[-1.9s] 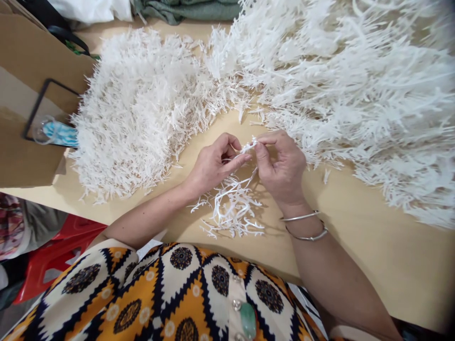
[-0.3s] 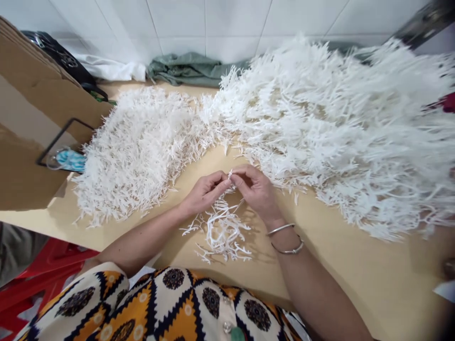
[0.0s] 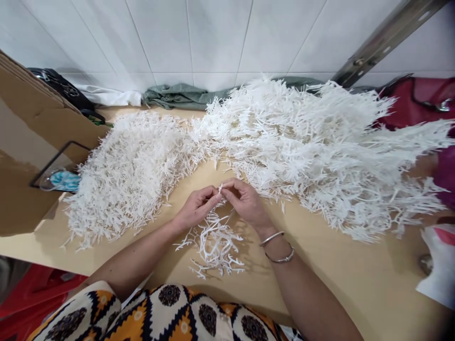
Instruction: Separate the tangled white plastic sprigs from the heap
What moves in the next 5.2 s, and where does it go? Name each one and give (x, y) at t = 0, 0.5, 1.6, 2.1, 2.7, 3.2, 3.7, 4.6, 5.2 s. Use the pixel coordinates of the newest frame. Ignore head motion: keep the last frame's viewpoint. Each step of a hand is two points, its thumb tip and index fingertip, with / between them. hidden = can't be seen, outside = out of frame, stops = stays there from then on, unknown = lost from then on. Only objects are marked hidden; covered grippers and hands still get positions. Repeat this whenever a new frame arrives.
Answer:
tangled bunch of white plastic sprigs: (215, 237) (216, 236) (217, 226) (220, 231) (223, 230) (220, 221) (220, 221) (221, 220) (220, 225)
left hand: (223, 195)/(215, 204) (222, 194)/(213, 203) (219, 190)/(214, 199) (228, 204)/(222, 211) (225, 203)/(226, 202) (215, 187)/(215, 191) (221, 191)/(216, 193) (219, 191)/(215, 197) (226, 201)/(221, 203)
right hand: (222, 189)/(221, 189) (223, 188)/(220, 190) (222, 188)/(218, 183) (225, 184)/(225, 187) (225, 183)/(221, 177) (222, 187)/(222, 180) (223, 187)/(221, 184) (223, 187)/(220, 182) (225, 186)/(227, 189)

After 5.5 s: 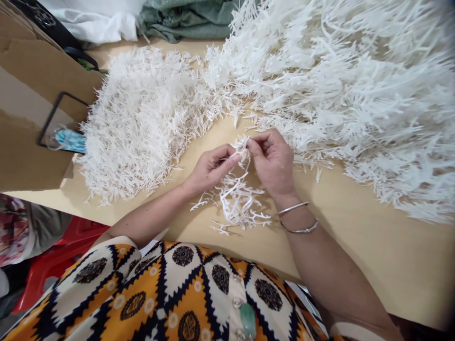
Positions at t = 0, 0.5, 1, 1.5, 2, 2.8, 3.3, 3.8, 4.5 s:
tangled bunch of white plastic sprigs: (238, 192) (236, 189) (238, 191) (235, 188) (243, 196) (235, 186) (235, 184) (237, 181) (239, 185)
left hand: (245, 162)/(234, 168) (241, 153)/(230, 159) (243, 158)/(233, 162) (239, 151)/(236, 152) (249, 171)/(249, 167) (237, 153)/(237, 150) (231, 146)/(238, 142) (230, 144)/(231, 140) (244, 160)/(235, 153)
right hand: (248, 141)/(250, 142) (235, 152)/(242, 144) (242, 152)/(240, 149) (242, 155)/(242, 152) (249, 143)/(248, 139) (236, 156)/(239, 156) (243, 144)/(242, 144) (246, 144)/(244, 141) (247, 148)/(247, 147)

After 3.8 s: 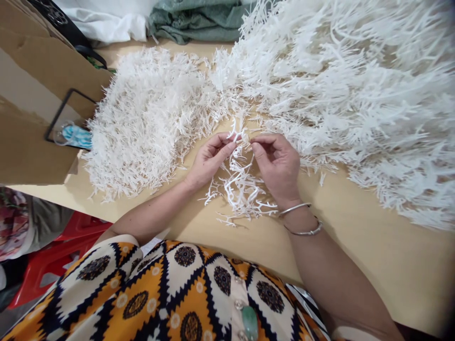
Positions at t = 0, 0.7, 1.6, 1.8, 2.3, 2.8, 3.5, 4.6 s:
left hand: (236, 145)/(237, 141) (250, 161)/(240, 154) (250, 163)/(244, 165) (251, 159)/(246, 162) (247, 151)/(241, 155) (248, 153)/(244, 154) (248, 153)/(241, 148) (234, 145)/(233, 144)
right hand: (252, 145)/(250, 143) (254, 149)/(253, 149) (259, 146)/(258, 148) (262, 143)/(259, 143) (250, 149)/(249, 149) (258, 142)/(253, 136) (250, 152)/(251, 152) (263, 142)/(254, 134)

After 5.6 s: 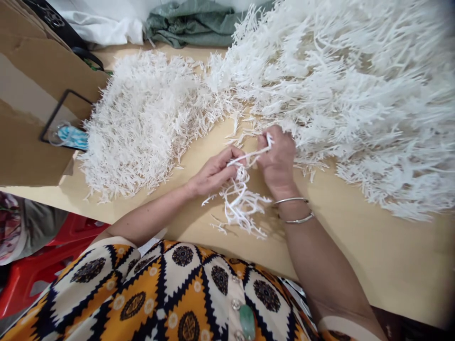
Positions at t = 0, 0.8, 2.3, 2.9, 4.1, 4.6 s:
tangled bunch of white plastic sprigs: (242, 192) (238, 181) (231, 188) (233, 181) (236, 183) (242, 188)
left hand: (243, 162)/(242, 162) (237, 153)/(233, 139) (242, 157)/(234, 155) (228, 141)/(232, 141) (244, 154)/(239, 157) (248, 169)/(243, 173)
right hand: (257, 140)/(254, 144) (241, 153)/(243, 151) (246, 142)/(246, 150) (250, 143)/(246, 136) (250, 149)/(245, 150) (255, 139)/(251, 145)

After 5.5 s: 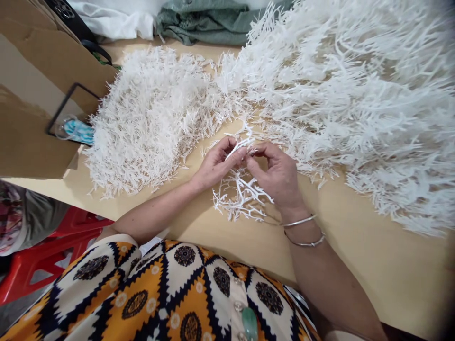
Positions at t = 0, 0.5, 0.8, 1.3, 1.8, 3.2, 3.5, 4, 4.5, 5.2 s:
tangled bunch of white plastic sprigs: (240, 187) (233, 190) (224, 187) (228, 182) (224, 187) (229, 179) (227, 179) (255, 183) (255, 174) (253, 100)
left hand: (250, 149)/(242, 154) (245, 143)/(239, 151) (232, 131)/(232, 141) (212, 120)/(241, 132) (227, 126)/(252, 131) (210, 120)/(232, 125) (207, 119)/(229, 118) (220, 119)/(238, 124) (256, 148)/(260, 142) (248, 85)/(268, 70)
right hand: (246, 158)/(248, 157) (237, 165)/(236, 173) (237, 168)/(233, 171) (265, 148)/(270, 133) (234, 161)/(242, 140) (266, 151)/(276, 121) (259, 160)/(242, 148) unknown

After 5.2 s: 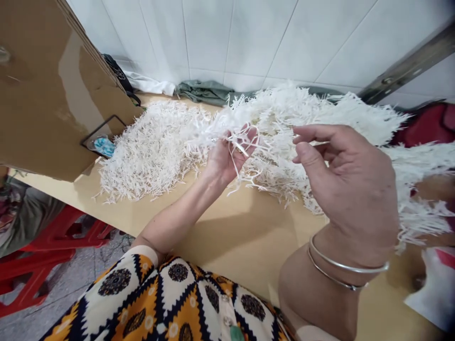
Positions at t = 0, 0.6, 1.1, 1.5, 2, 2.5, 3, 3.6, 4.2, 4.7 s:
tangled bunch of white plastic sprigs: (233, 140) (229, 165) (234, 165) (221, 167) (254, 215) (266, 204) (255, 204) (246, 185) (227, 179) (203, 176)
left hand: (231, 132)/(241, 126) (234, 145)/(245, 140) (239, 140)/(251, 146) (235, 137)/(244, 143) (277, 175)/(281, 161) (283, 187)/(277, 184) (271, 176)/(262, 182) (231, 158)/(240, 159) (228, 160)/(237, 157) (220, 157)/(224, 157)
right hand: (295, 147)/(292, 131) (286, 172)/(277, 156) (270, 171)/(267, 163) (281, 167)/(280, 172) (284, 189)/(275, 188) (278, 184)/(277, 184) (268, 184)/(270, 185) (266, 183)/(270, 182) (233, 203)/(233, 197) (240, 206)/(238, 205)

